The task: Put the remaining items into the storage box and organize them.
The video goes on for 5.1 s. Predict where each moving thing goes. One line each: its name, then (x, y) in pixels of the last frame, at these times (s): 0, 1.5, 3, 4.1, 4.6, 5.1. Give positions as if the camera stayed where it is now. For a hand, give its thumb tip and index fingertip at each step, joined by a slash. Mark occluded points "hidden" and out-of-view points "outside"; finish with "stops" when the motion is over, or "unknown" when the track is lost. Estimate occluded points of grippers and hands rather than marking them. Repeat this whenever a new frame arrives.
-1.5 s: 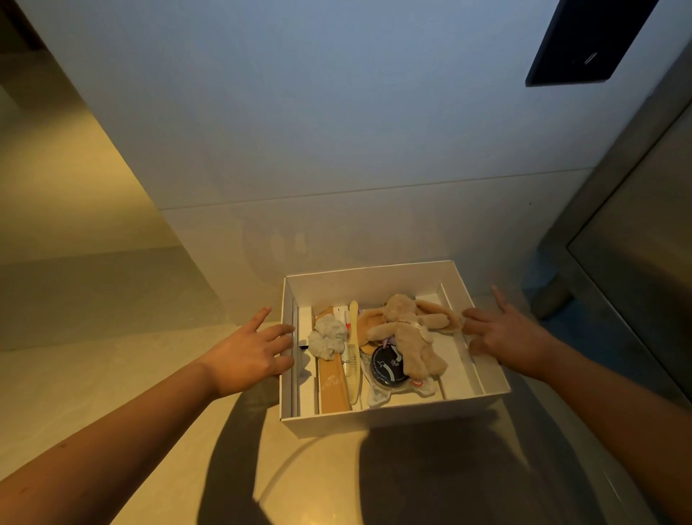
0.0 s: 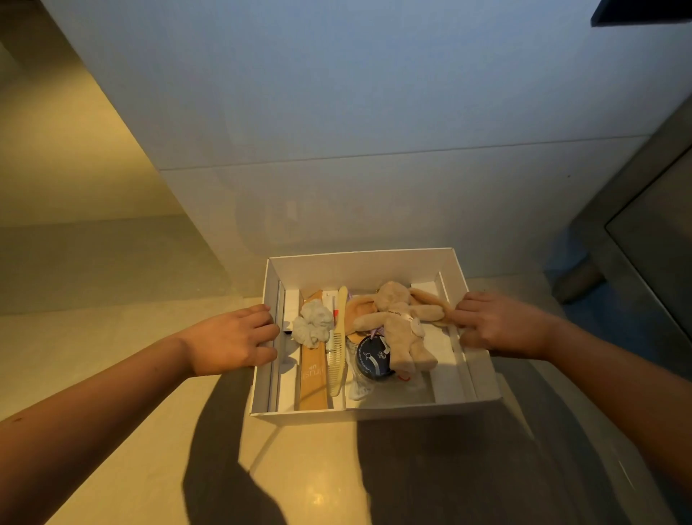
white storage box with items inside: (369, 333) (368, 333) (366, 332) (371, 320) (383, 247) hidden
left hand: (243, 352)/(257, 350) (249, 356)/(257, 353) (238, 355)/(256, 350) (223, 341)/(237, 339) (147, 251)/(157, 252) unknown
right hand: (484, 358)/(472, 350) (484, 357)/(468, 350) (478, 353)/(467, 348) (480, 317)/(463, 312) (596, 253)/(575, 248) unknown

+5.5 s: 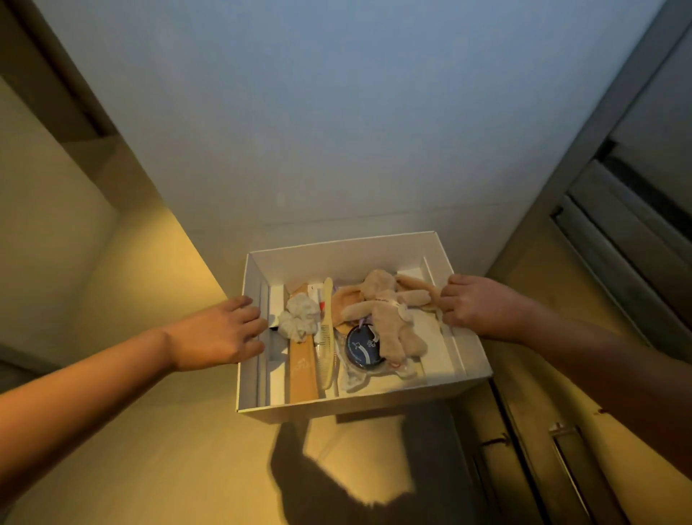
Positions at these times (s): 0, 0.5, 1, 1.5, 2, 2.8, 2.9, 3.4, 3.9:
white storage box with items inside: (356, 323) (329, 281) (296, 277) (157, 312) outside outside outside hidden hidden
left hand: (238, 334)/(237, 339) (164, 316)/(150, 327) (84, 351)/(82, 352) outside outside unknown
right hand: (468, 326)/(454, 324) (507, 274)/(486, 275) (482, 252)/(467, 257) (342, 240)/(329, 250) (80, 254)/(63, 262) outside outside unknown

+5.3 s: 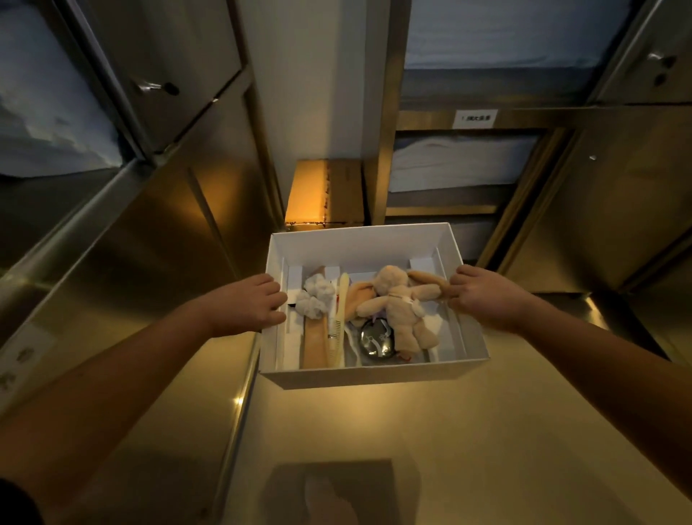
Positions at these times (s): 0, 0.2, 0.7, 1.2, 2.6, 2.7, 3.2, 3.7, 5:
white storage box with items inside: (368, 303) (340, 260) (319, 212) (321, 177) (318, 166) (319, 169) (323, 178) (321, 172) (321, 167)
left hand: (231, 330)/(259, 316) (245, 269)/(265, 262) (239, 225)/(256, 219) (252, 190)/(267, 186) (271, 167)/(282, 167) (273, 169)/(284, 169) (279, 178)/(289, 178) (280, 176)/(288, 175) (309, 184)/(302, 170)
right hand: (458, 302)/(443, 298) (418, 258)/(406, 254) (382, 210)/(374, 208) (377, 170)/(366, 170) (358, 167)/(354, 165) (358, 171)/(354, 169) (359, 182)/(354, 180) (355, 180)/(349, 171) (326, 182)/(338, 169)

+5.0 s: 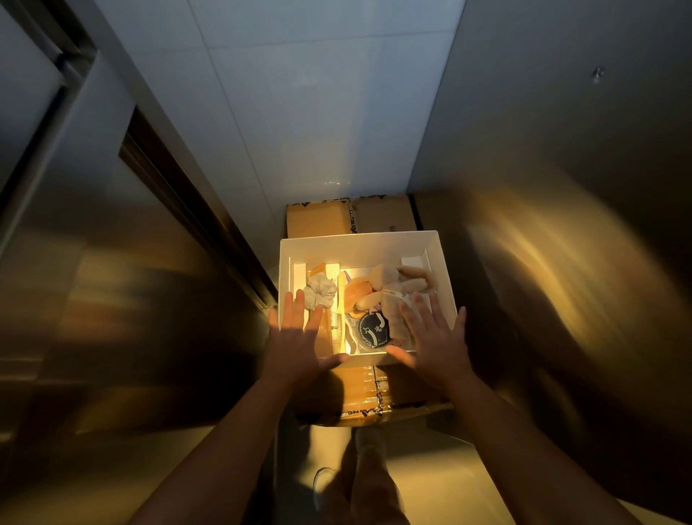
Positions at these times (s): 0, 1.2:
white storage box with items inside: (365, 297) (355, 223)
left hand: (347, 354)/(319, 299) (342, 262)/(318, 221)
right hand: (386, 346)/(403, 296) (375, 250)/(392, 214)

